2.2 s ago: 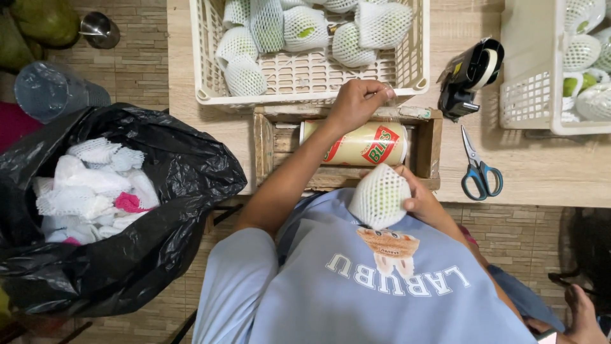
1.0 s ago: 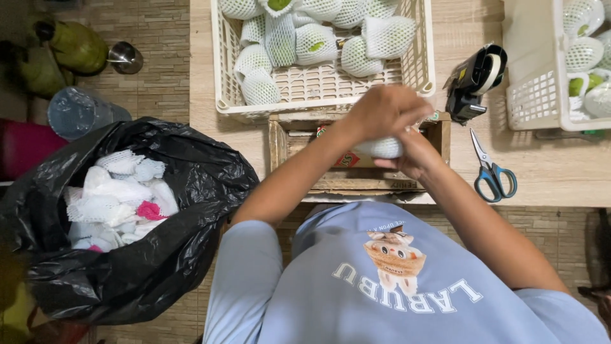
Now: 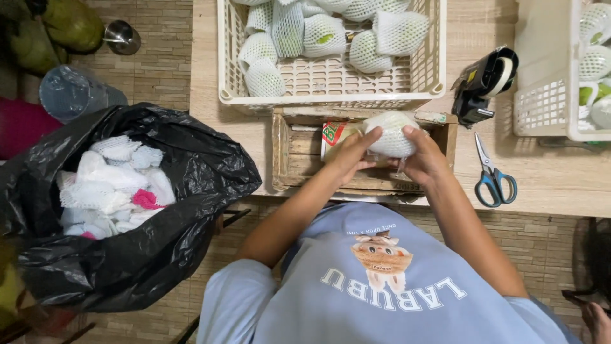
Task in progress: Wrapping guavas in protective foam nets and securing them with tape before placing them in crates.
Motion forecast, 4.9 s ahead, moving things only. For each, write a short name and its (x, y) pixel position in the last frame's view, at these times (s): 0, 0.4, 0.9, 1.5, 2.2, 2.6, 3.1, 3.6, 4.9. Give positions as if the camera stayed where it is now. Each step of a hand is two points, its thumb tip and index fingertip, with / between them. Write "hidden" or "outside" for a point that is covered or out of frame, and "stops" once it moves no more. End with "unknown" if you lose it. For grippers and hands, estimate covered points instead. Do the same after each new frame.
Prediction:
guava in white foam net: (390, 134) (394, 139) (395, 145) (384, 159) (381, 165) (381, 164) (383, 166) (367, 163) (367, 144)
blue-handled scissors: (491, 175) (491, 175) (491, 175) (491, 175) (483, 175) (488, 182) (416, 149) (333, 138) (496, 160)
left hand: (381, 132)/(376, 136) (393, 139)/(380, 128) (397, 169)/(387, 127) (361, 148)/(371, 162) (378, 171)/(381, 151) (375, 168)/(380, 151) (379, 164)/(378, 151) (362, 157)/(366, 150) (357, 152)/(368, 123)
right hand: (403, 126)/(397, 126) (453, 150)/(438, 145) (431, 131)/(390, 144) (393, 177)/(380, 138) (481, 184)/(496, 186) (480, 202)/(490, 167) (425, 164)/(427, 138) (352, 147)/(350, 131) (491, 178)/(503, 164)

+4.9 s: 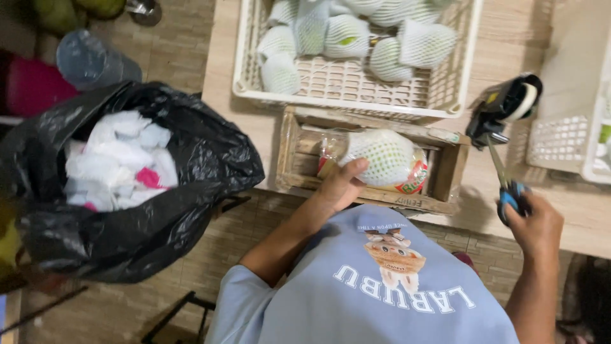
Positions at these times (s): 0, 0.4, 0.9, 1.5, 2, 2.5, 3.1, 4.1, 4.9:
guava in white foam net: (379, 158) (408, 151) (433, 148) (410, 170) (418, 174) (403, 184) (402, 188) (403, 185) (401, 183)
blue-handled scissors: (506, 186) (493, 196) stops
left hand: (368, 165)/(383, 135) (394, 167)/(400, 145) (425, 188)/(412, 129) (387, 126)/(385, 135) (417, 143)/(420, 141) (404, 170)/(401, 165) (396, 161)/(399, 159) (397, 160)/(402, 160) (399, 142)/(405, 136)
right hand: (499, 204)/(512, 191) (488, 209)/(506, 202) (469, 159)/(424, 130) (397, 201)/(424, 142) (410, 197)/(425, 141) (399, 204)/(408, 151) (399, 210)/(405, 159) (394, 211)/(410, 162) (460, 167)/(433, 120)

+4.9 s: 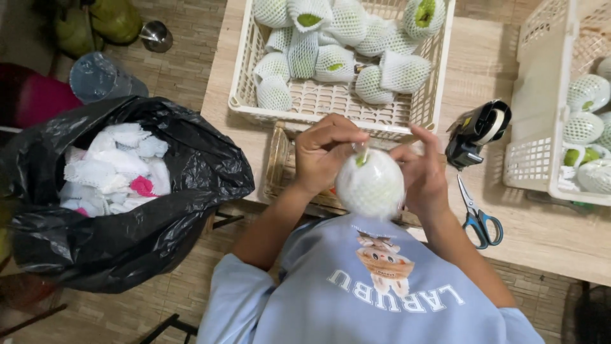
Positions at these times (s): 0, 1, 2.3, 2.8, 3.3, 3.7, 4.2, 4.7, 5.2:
guava in white foam net: (369, 183) (376, 189) (450, 154) (517, 64) (505, 71) (508, 65) (531, 70) (523, 94) (517, 102)
left hand: (364, 144)/(369, 138) (375, 177)/(384, 174) (429, 160)/(426, 159) (504, 91)/(493, 69) (501, 91)/(485, 80) (504, 84)/(489, 76) (525, 100)/(506, 51) (511, 125)/(503, 67) (509, 134)/(502, 74)
right hand: (423, 171)/(399, 130) (398, 172)/(388, 128) (422, 169)/(488, 167) (479, 144)/(470, 147) (481, 147)/(474, 148) (456, 161)/(456, 174) (521, 144)/(520, 159) (518, 117)/(522, 141) (514, 121)/(515, 150)

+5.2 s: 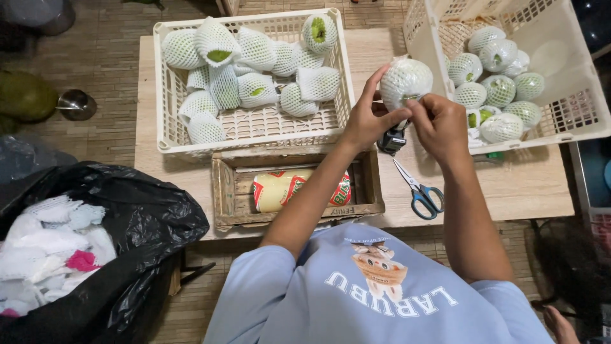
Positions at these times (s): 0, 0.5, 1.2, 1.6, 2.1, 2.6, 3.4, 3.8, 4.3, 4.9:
guava in white foam net: (406, 85) (393, 89) (394, 116) (381, 135) (369, 143) (361, 145) (351, 151) (344, 149) (339, 137) (339, 157)
left hand: (407, 112)/(389, 66) (386, 101)/(372, 67) (382, 145)/(366, 96) (354, 110)/(360, 106) (358, 146)/(364, 132) (334, 141)/(349, 118) (333, 145)/(345, 139) (306, 133)/(313, 127) (305, 128)/(311, 127) (320, 150)/(328, 145)
right hand: (412, 101)/(421, 125) (399, 119)/(405, 133) (411, 138)/(393, 95) (393, 148)/(384, 103) (391, 154)/(367, 116) (377, 158)/(365, 123) (392, 136)/(336, 133) (336, 185)/(364, 124) (334, 179)/(370, 126) (336, 139)/(310, 148)

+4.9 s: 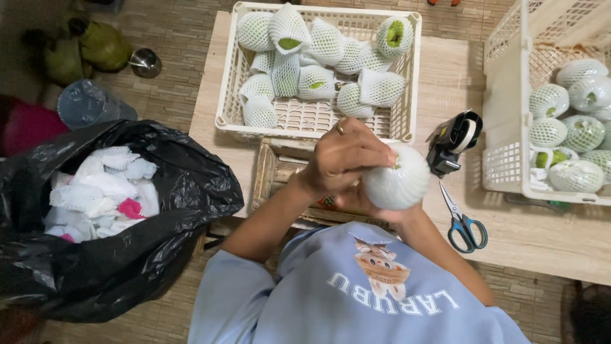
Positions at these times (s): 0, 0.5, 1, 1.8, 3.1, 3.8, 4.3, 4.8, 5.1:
guava in white foam net: (395, 176) (380, 184) (389, 156) (451, 108) (477, 93) (473, 105) (466, 111) (456, 112) (448, 113)
left hand: (382, 167)/(391, 164) (375, 164)/(379, 162) (364, 158)/(370, 152) (434, 113)/(439, 121) (475, 100)/(464, 100) (470, 117)/(457, 85) (455, 118)/(446, 86) (465, 122)/(439, 90) (445, 112)/(431, 91)
right hand: (392, 154)/(364, 157) (424, 184)/(365, 172) (368, 177)/(422, 144) (487, 172)/(496, 160) (433, 180)/(425, 181) (496, 138)/(492, 163) (471, 123)/(463, 150) (460, 123)/(449, 150) (448, 134)/(441, 154)

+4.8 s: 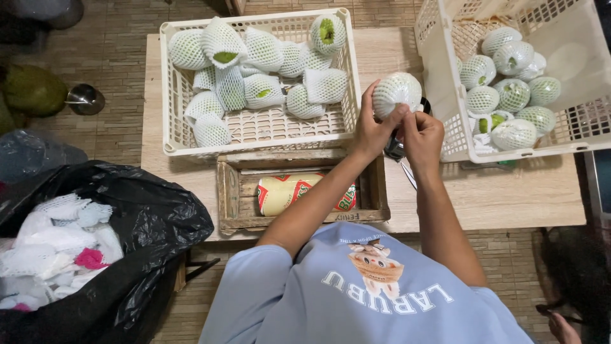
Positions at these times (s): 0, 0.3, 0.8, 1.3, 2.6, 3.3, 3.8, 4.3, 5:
guava in white foam net: (397, 97) (391, 98) (387, 101) (423, 99) hidden (468, 46) stops
large guava in white foam net: (223, 44) (223, 44) (223, 44) (223, 44) (215, 41) (224, 72) (289, 135) (317, 146) (325, 147)
left hand: (405, 105)/(377, 78) (386, 98)/(371, 80) (375, 103)/(372, 79) (407, 81)/(419, 68) (228, 41)/(183, 38) (195, 71)/(211, 63) (273, 181)/(260, 109) (304, 153)/(307, 138) (313, 178)/(287, 114)
right hand: (402, 106)/(398, 133) (393, 118)/(391, 138) (398, 129)/(399, 131) (424, 117)/(460, 73) (432, 63)/(438, 51) (361, 104)/(359, 93) (297, 154)/(303, 115) (338, 160)/(333, 154) (322, 172)/(339, 131)

